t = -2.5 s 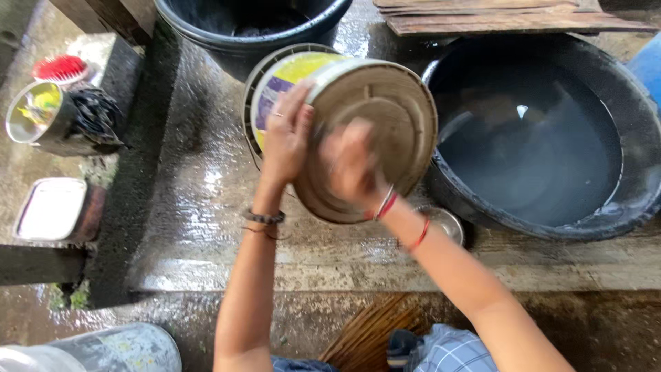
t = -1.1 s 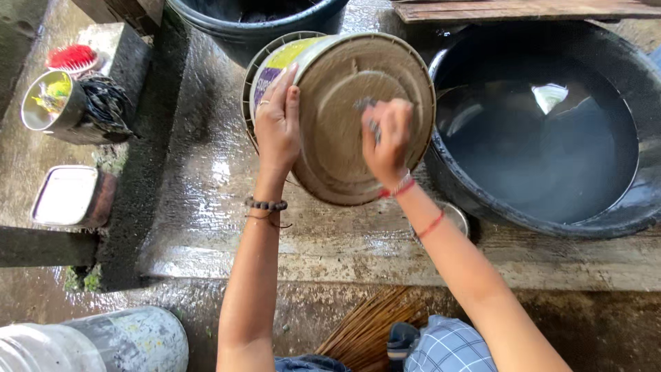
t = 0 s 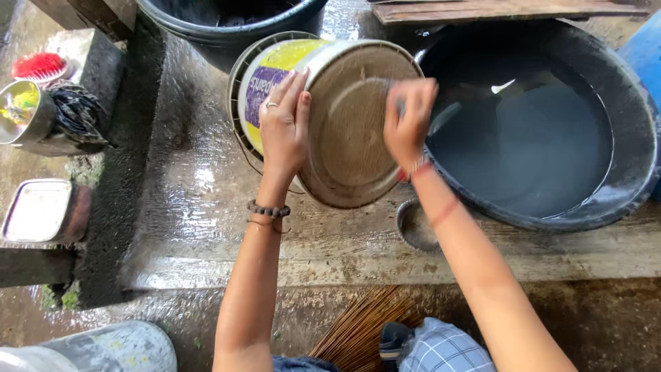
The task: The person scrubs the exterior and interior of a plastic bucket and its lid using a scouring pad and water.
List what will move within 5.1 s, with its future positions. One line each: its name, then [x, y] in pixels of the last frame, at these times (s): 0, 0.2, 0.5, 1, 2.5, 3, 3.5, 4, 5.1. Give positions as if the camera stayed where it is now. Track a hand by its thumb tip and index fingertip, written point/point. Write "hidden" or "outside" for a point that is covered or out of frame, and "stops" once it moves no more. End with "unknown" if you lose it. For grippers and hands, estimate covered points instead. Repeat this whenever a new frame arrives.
white plastic paint bucket with yellow and purple label: [330, 116] [332, 107] [332, 107] [330, 113] [333, 111] [332, 114] [301, 129] [285, 125] [356, 122]
grey steel wool scouring pad: [401, 103] [397, 110] [312, 125] [326, 159] [410, 189] [408, 201] [399, 198] [388, 204] [433, 196]
left hand: [303, 91]/[304, 66] [299, 85]/[301, 61] [306, 89]/[309, 63] [307, 95]/[314, 68] [312, 204]/[280, 167] [301, 174]/[263, 131] [293, 132]/[265, 90] [296, 151]/[278, 94] [284, 106]/[270, 79]
right hand: [392, 91]/[396, 94] [390, 106]/[396, 105] [315, 141]/[313, 136] [320, 147]/[316, 138] [410, 175]/[410, 165] [386, 190]/[396, 155] [387, 174]/[387, 158] [388, 175]/[389, 167] [411, 166]/[415, 156]

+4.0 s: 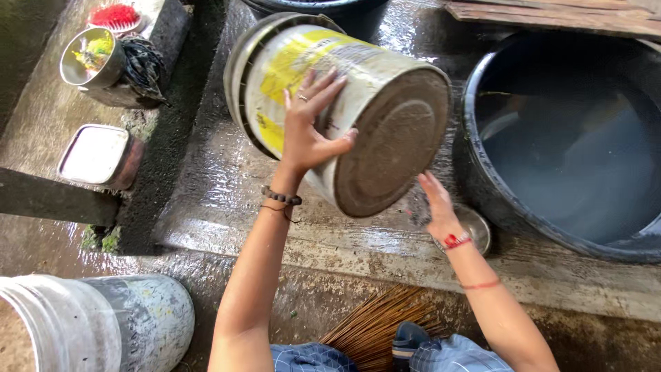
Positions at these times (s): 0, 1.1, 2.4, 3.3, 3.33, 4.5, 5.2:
white plastic paint bucket with yellow and purple label: [336, 114] [409, 118] [404, 116] [413, 114] stops
grey steel wool scouring pad: [418, 207] [472, 202] [420, 35] [357, 86] [383, 70] [404, 67] [425, 55]
left hand: [351, 136]/[343, 80] [345, 92]/[335, 66] [354, 74]/[362, 50] [320, 62]/[363, 49] [320, 63]/[363, 49] [348, 67]/[355, 45] [345, 69]/[352, 48]
right hand: [424, 178]/[423, 171] [456, 169]/[459, 161] [408, 18]/[418, 27] [351, 90]/[353, 90] [364, 74]/[366, 75] [393, 62]/[402, 68] [414, 45]/[422, 58]

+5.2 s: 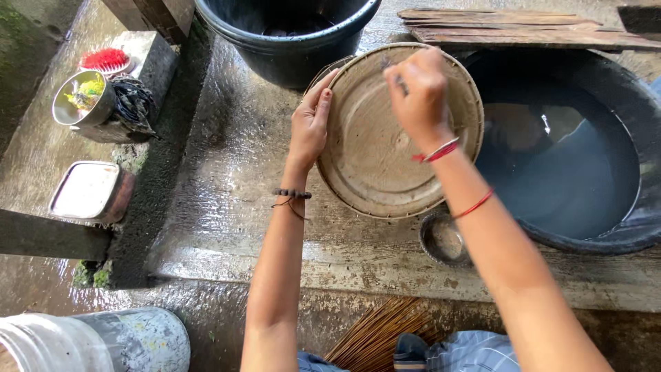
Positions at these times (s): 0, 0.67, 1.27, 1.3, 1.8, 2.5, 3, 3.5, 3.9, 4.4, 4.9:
grey steel wool scouring pad: [398, 76] [407, 82] [411, 85] [417, 77] [340, 131] [346, 153] [371, 182] [313, 140] [328, 172] [331, 165] [342, 197]
left hand: [326, 92]/[332, 73] [329, 91]/[334, 70] [325, 95]/[329, 75] [326, 96]/[330, 74] [325, 93]/[332, 72] [321, 93]/[327, 71] [320, 90]/[325, 65] [301, 94]/[327, 69] [331, 105]/[336, 77] [335, 103]/[339, 74] [326, 99]/[329, 71]
right hand: [387, 68]/[395, 79] [389, 74]/[395, 81] [394, 92]/[399, 95] [403, 70]/[412, 72] [339, 137]/[343, 135] [340, 158]/[340, 155] [364, 186]/[366, 184] [321, 158]/[321, 148] [328, 178]/[334, 174] [333, 187]/[331, 181] [346, 204]/[351, 199]

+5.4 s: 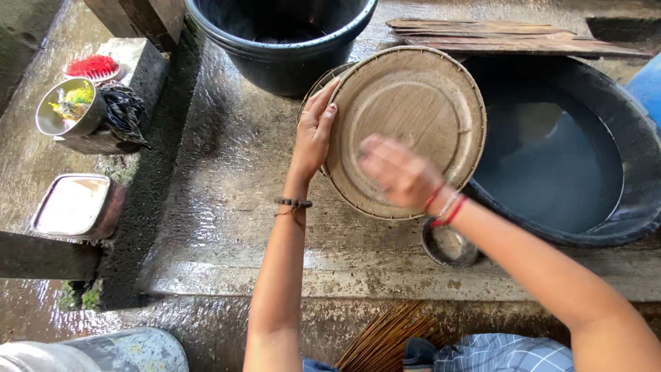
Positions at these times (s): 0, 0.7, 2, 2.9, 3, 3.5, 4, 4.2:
white plastic paint bucket with yellow and purple label: [398, 131] [399, 133] [394, 116] [336, 119] [339, 122] [339, 160] [336, 160] [344, 144]
grey steel wool scouring pad: [370, 161] [464, 109] [449, 162] [413, 119] [419, 120] [432, 145] [402, 115] [372, 119]
left hand: [333, 107]/[336, 82] [332, 110]/[334, 84] [368, 111]/[325, 82] [328, 84]/[302, 44] [324, 84]/[301, 49] [299, 132]/[263, 106] [276, 193]/[259, 182] [322, 211]/[295, 196]
right hand: [376, 169]/[360, 158] [458, 101]/[461, 74] [443, 171]/[451, 148] [405, 118]/[415, 100] [408, 118]/[421, 101] [427, 138]/[418, 138] [384, 113]/[381, 106] [366, 128]/[371, 113]

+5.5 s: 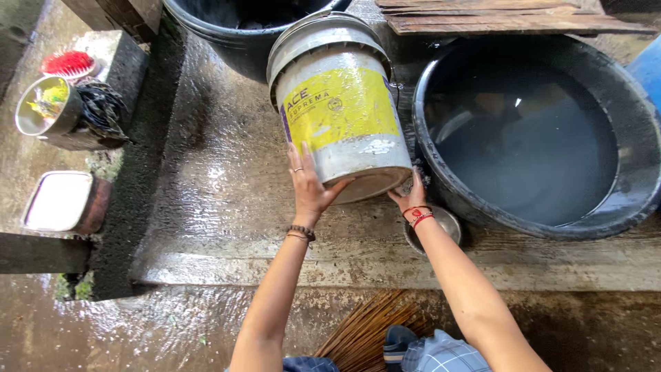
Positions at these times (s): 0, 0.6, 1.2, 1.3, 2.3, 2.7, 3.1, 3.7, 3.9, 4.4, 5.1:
white plastic paint bucket with yellow and purple label: [339, 112] [329, 152] [318, 149] [317, 142] [323, 140] [322, 135] [328, 140] [332, 145] [331, 147] [324, 127] [318, 126]
grey steel wool scouring pad: [407, 184] [426, 128] [383, 94] [389, 87] [351, 91] [399, 97] [371, 89] [345, 77] [364, 69] [387, 56] [331, 121]
left hand: [352, 182]/[301, 143] [308, 185]/[264, 129] [289, 96]/[281, 64] [291, 93]/[287, 58] [303, 90]/[302, 61] [285, 85]/[283, 58] [294, 96]/[295, 69] [302, 101]/[304, 74] [282, 103]/[287, 78] [260, 90]/[261, 61] [256, 93]/[258, 76]
right hand: [416, 167]/[408, 166] [408, 114]/[420, 114] [373, 100]/[397, 76] [377, 93]/[400, 70] [334, 87]/[348, 89] [387, 90]/[397, 91] [363, 87]/[374, 91] [335, 80]/[332, 77] [348, 61]/[354, 60] [388, 62]/[385, 35] [324, 137]/[309, 117]

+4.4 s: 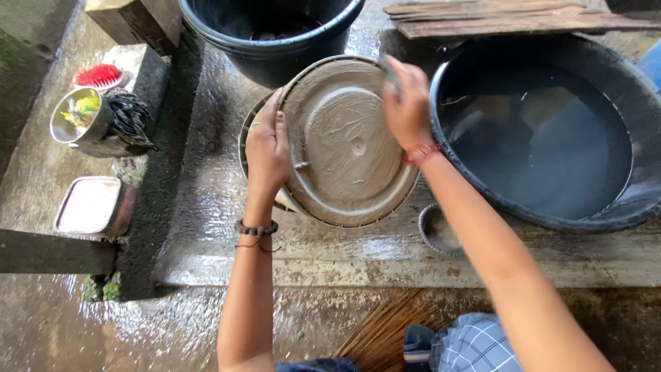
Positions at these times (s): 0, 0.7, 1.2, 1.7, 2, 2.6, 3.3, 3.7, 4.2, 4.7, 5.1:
white plastic paint bucket with yellow and purple label: [337, 143] [329, 143] [323, 142] [315, 136] [314, 135] [326, 135] [289, 168] [301, 160] stops
grey steel wool scouring pad: [393, 79] [341, 138] [357, 179] [347, 207] [388, 177] [416, 154] [389, 200] [387, 218] [396, 213] [356, 172] [379, 172]
left hand: [279, 110]/[280, 85] [272, 113]/[273, 98] [280, 105]/[275, 81] [253, 108]/[248, 76] [254, 111]/[244, 86] [286, 123]/[258, 94] [309, 119]/[282, 83] [335, 129]/[321, 107] [335, 159]/[313, 122] [344, 162]/[318, 122] [347, 163]/[318, 124]
right hand: [393, 84]/[391, 61] [335, 153]/[321, 135] [379, 185]/[351, 177] [357, 206]/[342, 207] [400, 180]/[384, 176] [401, 122]/[395, 125] [388, 165]/[372, 166] [395, 187]/[380, 198] [393, 200]/[390, 202] [360, 169]/[358, 157] [376, 174]/[372, 161]

